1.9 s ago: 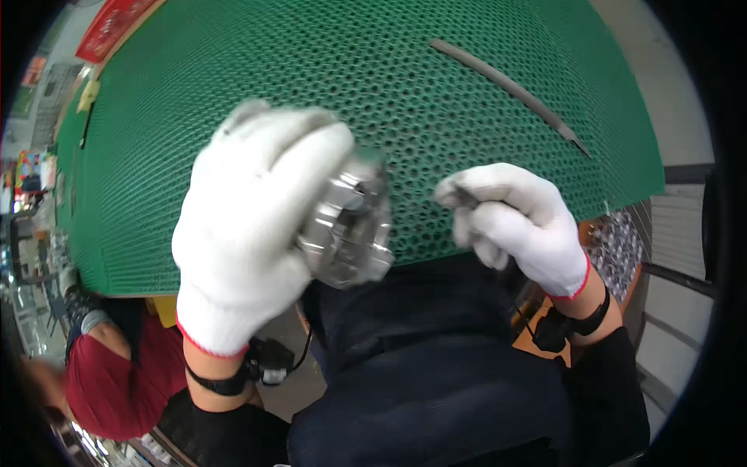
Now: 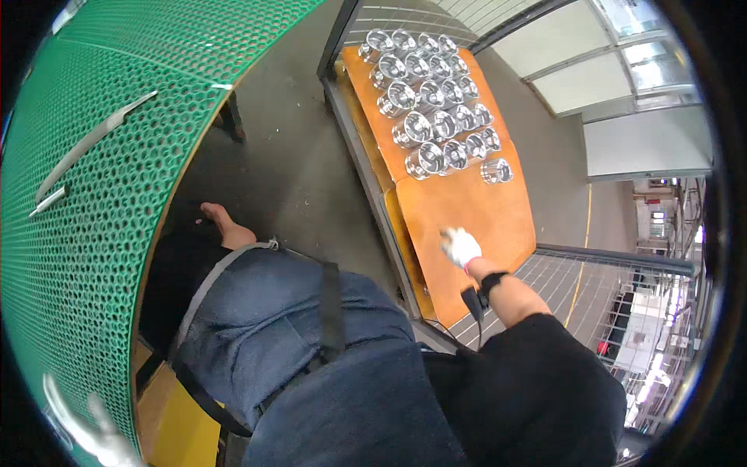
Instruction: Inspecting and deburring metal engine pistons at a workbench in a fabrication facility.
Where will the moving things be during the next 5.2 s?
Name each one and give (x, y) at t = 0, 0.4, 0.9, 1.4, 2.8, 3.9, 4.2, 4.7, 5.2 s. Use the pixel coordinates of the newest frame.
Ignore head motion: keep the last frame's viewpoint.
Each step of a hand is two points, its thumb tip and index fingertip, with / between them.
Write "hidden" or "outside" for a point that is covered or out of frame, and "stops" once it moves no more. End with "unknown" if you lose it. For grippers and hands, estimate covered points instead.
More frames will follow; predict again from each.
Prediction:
shiny metal piston: hidden hidden hidden hidden (75, 337) (82, 381) (89, 382) (112, 406) (79, 369)
small metal deburring scraper: (49, 202) (49, 202) (49, 202) (49, 202) (48, 203) hidden hidden (87, 341) (66, 356)
right hand: (444, 244)/(443, 232) (433, 159)/(424, 132) (432, 154)/(424, 138) (398, 164)/(384, 151) (60, 188)/(35, 202) (73, 289)/(71, 302) (65, 336)/(53, 352) (84, 345)/(94, 346) (66, 337)/(55, 341)

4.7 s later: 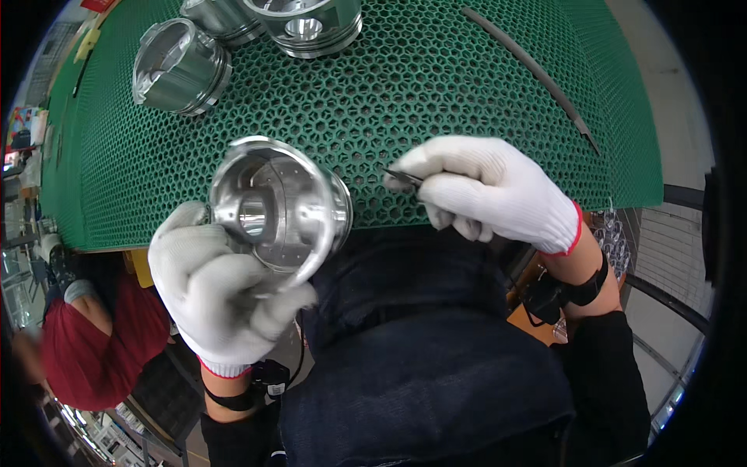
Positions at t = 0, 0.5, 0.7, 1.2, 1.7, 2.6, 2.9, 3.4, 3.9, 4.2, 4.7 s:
shiny metal piston: (280, 212) (296, 139) (288, 134) (303, 177) (386, 172) (299, 142) (319, 167) (412, 154) (392, 140) (129, 174) (70, 167)
small metal deburring scraper: (406, 179) (368, 148) (377, 149) (400, 151) (422, 154) (450, 197) (458, 211) (402, 196) (420, 233) (464, 152) (458, 143)
left hand: (322, 286)/(264, 250) (300, 198)/(274, 171) (310, 202)/(298, 184) (309, 157)/(314, 94) (350, 158)/(387, 98) (314, 222)/(204, 135) (319, 147)/(310, 81) (381, 128)/(400, 87) (368, 116)/(382, 80) (129, 175)/(104, 155) (212, 106)/(199, 97)
right hand: (426, 191)/(392, 183) (421, 158)/(386, 126) (402, 171)/(377, 149) (493, 190)/(454, 170) (439, 175)/(419, 145) (448, 244)/(408, 224) (474, 216)/(434, 201) (438, 203)/(419, 185) (463, 219)/(441, 206) (479, 163)/(462, 141) (469, 151)/(452, 126)

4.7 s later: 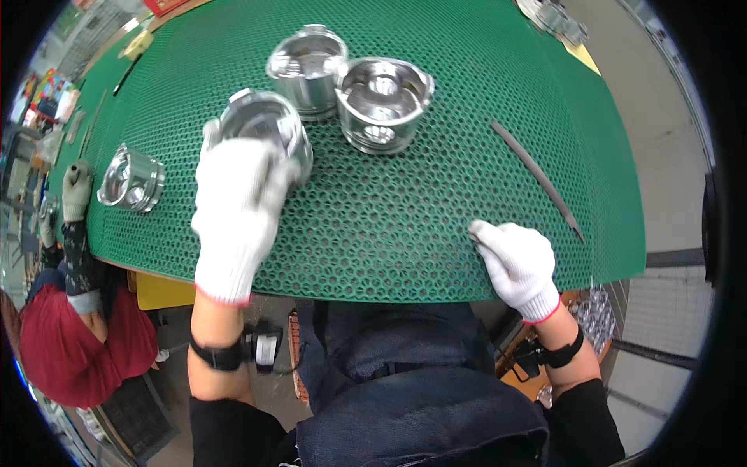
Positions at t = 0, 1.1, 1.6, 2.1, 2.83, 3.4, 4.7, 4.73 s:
shiny metal piston: (266, 131) (341, 252) (345, 210) (341, 247) (420, 242) (322, 236) (452, 236) (452, 238)
small metal deburring scraper: (475, 238) (443, 295) hidden hidden (414, 281) hidden (447, 288) (447, 292)
left hand: (289, 174)/(280, 164) (399, 340)/(363, 302) (357, 253)/(354, 232) (288, 241)/(287, 188) (408, 213)/(422, 187) (349, 258)/(248, 194) (419, 206)/(440, 175) (416, 210)/(440, 176)
right hand: (482, 244)/(473, 225) (464, 300)/(442, 285) (433, 232)/(415, 214) (499, 273)/(472, 266) (443, 288)/(430, 270) (475, 302)/(456, 288) (481, 294)/(468, 279) (481, 295)/(468, 282)

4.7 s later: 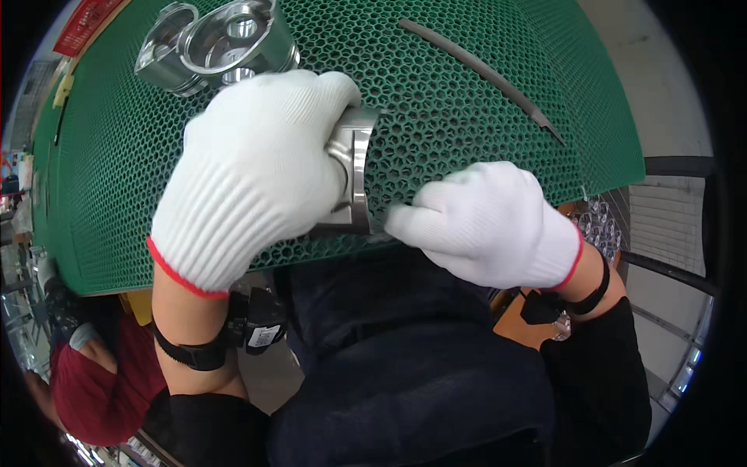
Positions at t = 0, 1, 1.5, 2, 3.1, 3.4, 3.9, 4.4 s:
shiny metal piston: (347, 172) (62, 207) (62, 207) hidden hidden hidden hidden hidden
shiny metal piston: (240, 43) (212, 178) (225, 205) (193, 195) (260, 206) (326, 208) (328, 167) (271, 201)
small metal deburring scraper: (381, 237) hidden hidden hidden (429, 158) (372, 201) (362, 239) (386, 261)
left hand: (306, 149)/(328, 100) (212, 208)/(191, 182) (258, 262)/(245, 248) (297, 295)/(246, 256) (262, 185)/(251, 119) (295, 197)/(315, 139) (300, 127)/(316, 94) (287, 266)/(182, 187)
right hand: (428, 233)/(405, 219) (433, 171)/(412, 148) (341, 201)/(332, 189) (432, 191)/(384, 164) (436, 151)/(393, 135) (392, 216)/(367, 194) (415, 230)/(381, 219) (401, 262)/(365, 246)

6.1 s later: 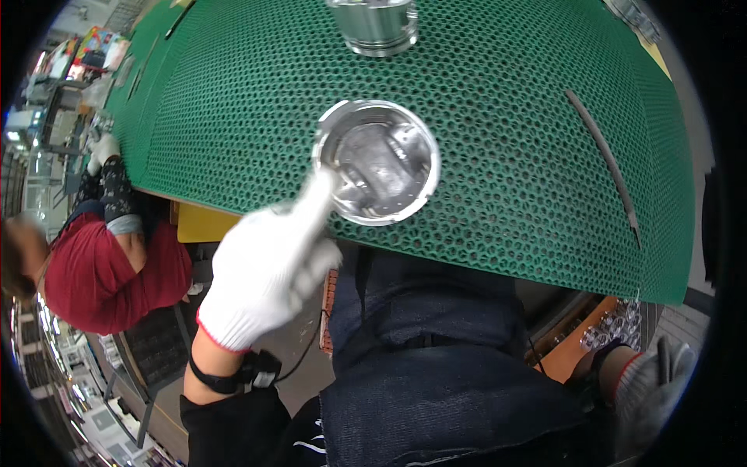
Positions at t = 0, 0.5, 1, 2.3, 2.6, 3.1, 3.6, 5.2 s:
shiny metal piston: (376, 161) (255, 67) (184, 67) hidden hidden hidden hidden hidden
shiny metal piston: (373, 23) (373, 23) (363, 1) (420, 183) (453, 161) (496, 170) (486, 221) (437, 189)
small metal deburring scraper: hidden hidden hidden hidden (574, 178) (587, 218) (593, 243) hidden
left hand: (328, 252)/(333, 171) (276, 107)/(261, 78) (388, 34)/(373, 26) (441, 304)/(416, 243) (463, 209)/(440, 151) (499, 187)/(502, 171) (435, 186)/(450, 127) (426, 254)/(372, 113)

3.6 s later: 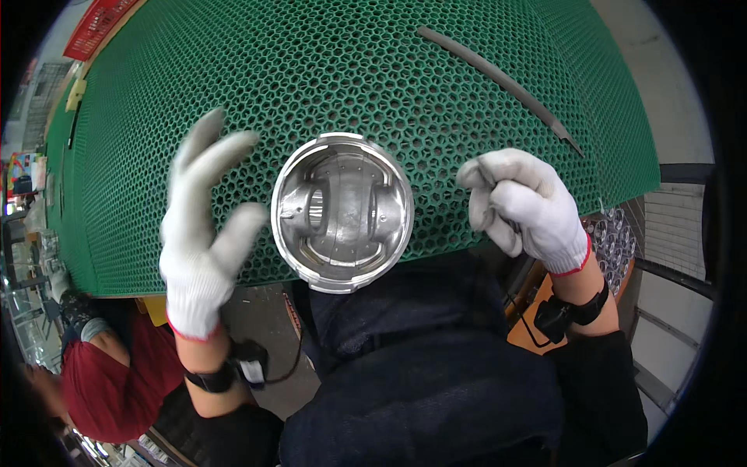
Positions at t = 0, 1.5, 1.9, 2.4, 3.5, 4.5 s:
shiny metal piston: (342, 211) (285, 200) (303, 212) (358, 188) (114, 193) hidden
small metal deburring scraper: (487, 181) hidden (427, 229) (362, 240) hidden (589, 90)
left hand: (272, 202)/(257, 140) (306, 265)/(194, 163) (303, 202)/(293, 126) (328, 155)/(348, 114) (111, 292)/(110, 271) (251, 297)/(253, 288)
right hand: (493, 188)/(459, 179) (425, 264)/(389, 248) (419, 239)/(401, 258) (382, 243)/(405, 231) (589, 52)/(584, 35) (555, 142)/(539, 110)

